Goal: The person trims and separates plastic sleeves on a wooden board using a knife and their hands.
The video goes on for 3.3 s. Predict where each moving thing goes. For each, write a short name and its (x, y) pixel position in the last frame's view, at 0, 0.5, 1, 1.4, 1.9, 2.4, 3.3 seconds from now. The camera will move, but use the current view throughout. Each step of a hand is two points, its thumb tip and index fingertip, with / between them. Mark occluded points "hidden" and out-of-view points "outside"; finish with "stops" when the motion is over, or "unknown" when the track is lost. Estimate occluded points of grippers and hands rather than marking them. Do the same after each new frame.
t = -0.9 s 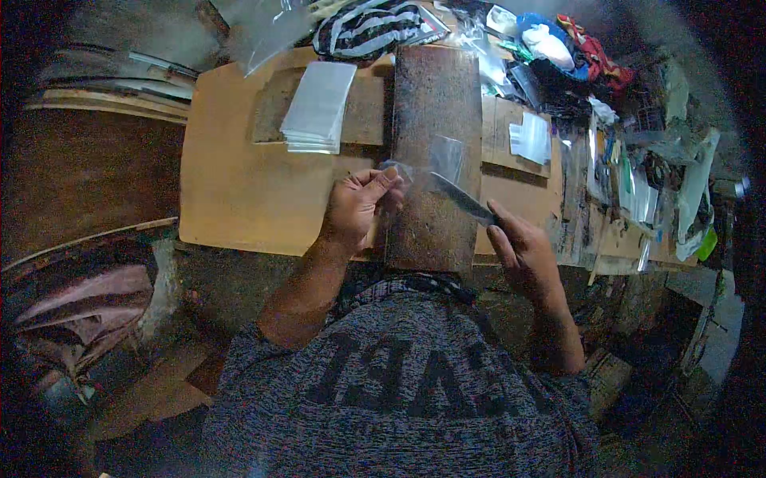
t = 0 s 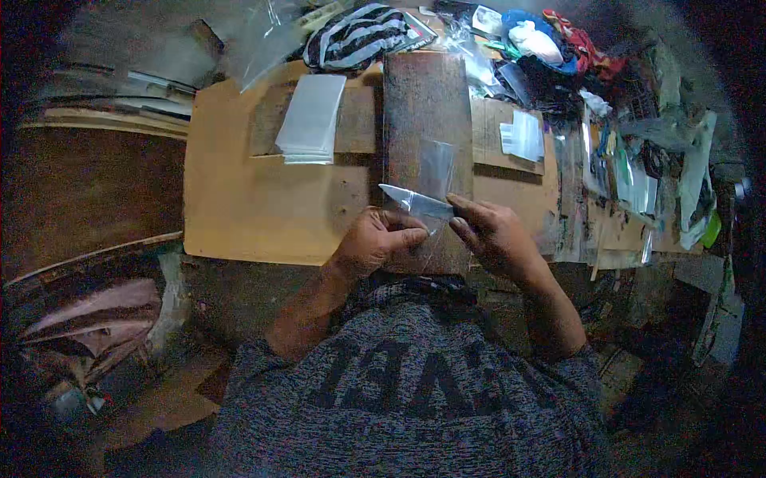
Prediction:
knife: (421, 203) (494, 146) (466, 115) (530, 127) (533, 92) (513, 79) (496, 183)
small clear plastic sleeve: (415, 215) (427, 211) (438, 154) (522, 125) (516, 82) (504, 79) hidden
small clear plastic sleeve: (436, 163) (436, 163) (436, 163) (436, 163) (436, 163) (436, 163) (439, 203)
left hand: (422, 233)/(423, 235) (425, 226)/(425, 228) (419, 191)/(415, 179) (397, 204)/(385, 185) (386, 210)/(378, 197) (380, 220)/(371, 208) (425, 215)/(430, 218)
right hand: (458, 221)/(454, 196) (489, 185)/(482, 173) (448, 152)/(454, 138) (519, 141)/(519, 134) (532, 99)/(535, 91) (526, 88)/(523, 86) (473, 245)/(466, 225)

